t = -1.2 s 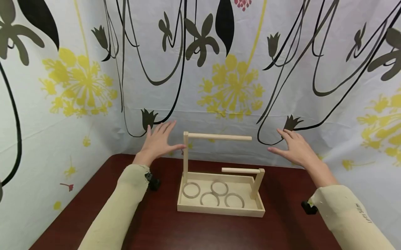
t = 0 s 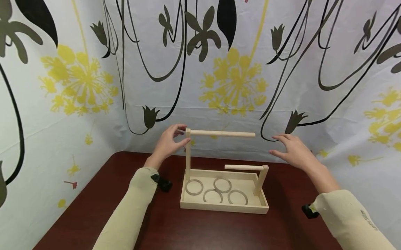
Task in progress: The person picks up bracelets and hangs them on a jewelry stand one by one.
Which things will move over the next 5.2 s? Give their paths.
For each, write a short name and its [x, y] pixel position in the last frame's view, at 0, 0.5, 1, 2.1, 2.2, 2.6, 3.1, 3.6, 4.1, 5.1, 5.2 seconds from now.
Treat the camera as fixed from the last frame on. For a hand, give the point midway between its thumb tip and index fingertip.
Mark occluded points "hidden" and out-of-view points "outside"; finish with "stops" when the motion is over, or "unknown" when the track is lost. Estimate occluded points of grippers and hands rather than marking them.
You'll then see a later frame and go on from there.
right hand: [274, 144] [272, 147] [270, 149] [263, 155] [260, 156] [253, 156] [246, 161] [235, 166] [228, 169] [211, 175] [209, 176]

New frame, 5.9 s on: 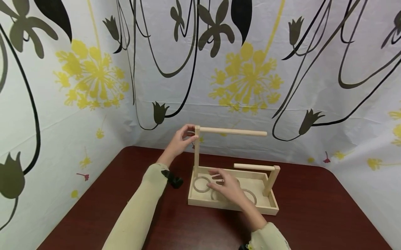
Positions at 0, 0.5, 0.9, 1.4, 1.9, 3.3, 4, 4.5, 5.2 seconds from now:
translucent pink bracelet: [202, 184] [202, 184] [202, 184] [201, 184] [203, 183] [211, 166] [243, 147] [258, 140] [267, 136]
right hand: [211, 178] [211, 176] [207, 178] [204, 188] [206, 182] [213, 164] [244, 145] [261, 138] [270, 134]

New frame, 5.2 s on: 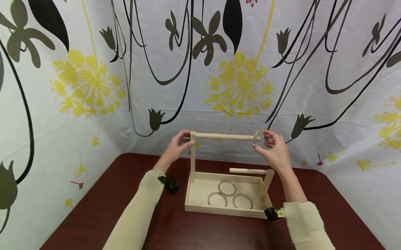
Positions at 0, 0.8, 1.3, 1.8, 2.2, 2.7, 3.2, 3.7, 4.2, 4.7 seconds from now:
translucent pink bracelet: [260, 140] [249, 142] [234, 142] [225, 142] stops
right hand: [263, 138] [252, 141] [237, 140] [231, 141] [232, 142] [237, 144] [236, 151] [232, 161] [227, 172] [223, 183]

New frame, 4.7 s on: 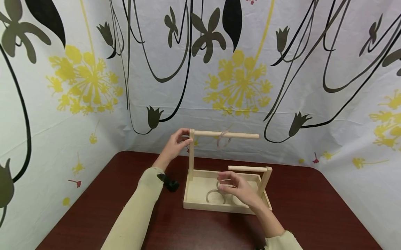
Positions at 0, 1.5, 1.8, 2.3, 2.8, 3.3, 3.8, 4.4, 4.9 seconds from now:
translucent pink bracelet: [225, 186] [225, 186] [225, 185] [225, 186] [223, 187] [219, 185] [214, 183] [213, 180] [222, 165]
right hand: [222, 181] [229, 183] [228, 185] [228, 185] [225, 187] [222, 185] [216, 182] [214, 178] [224, 164]

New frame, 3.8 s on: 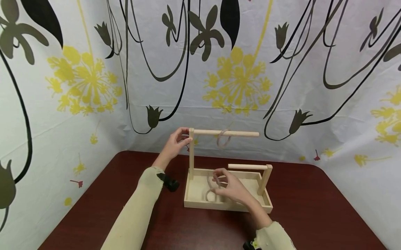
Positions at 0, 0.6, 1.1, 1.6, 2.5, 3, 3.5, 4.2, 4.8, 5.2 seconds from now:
translucent pink bracelet: [214, 182] [213, 179] [221, 164] [238, 149] [251, 139] [255, 136] [255, 136] [250, 138] [246, 139] [246, 140]
right hand: [216, 181] [214, 177] [223, 163] [240, 148] [254, 136] [260, 134] [259, 134] [256, 135] stops

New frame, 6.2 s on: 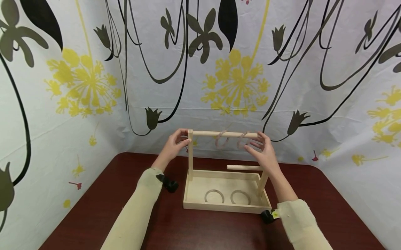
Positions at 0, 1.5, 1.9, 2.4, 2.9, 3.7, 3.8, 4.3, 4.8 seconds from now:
left hand: [194, 136] [194, 136] [194, 136] [194, 142] [200, 157] [213, 178] [214, 181] [216, 189] [217, 194]
right hand: [257, 138] [268, 168] stops

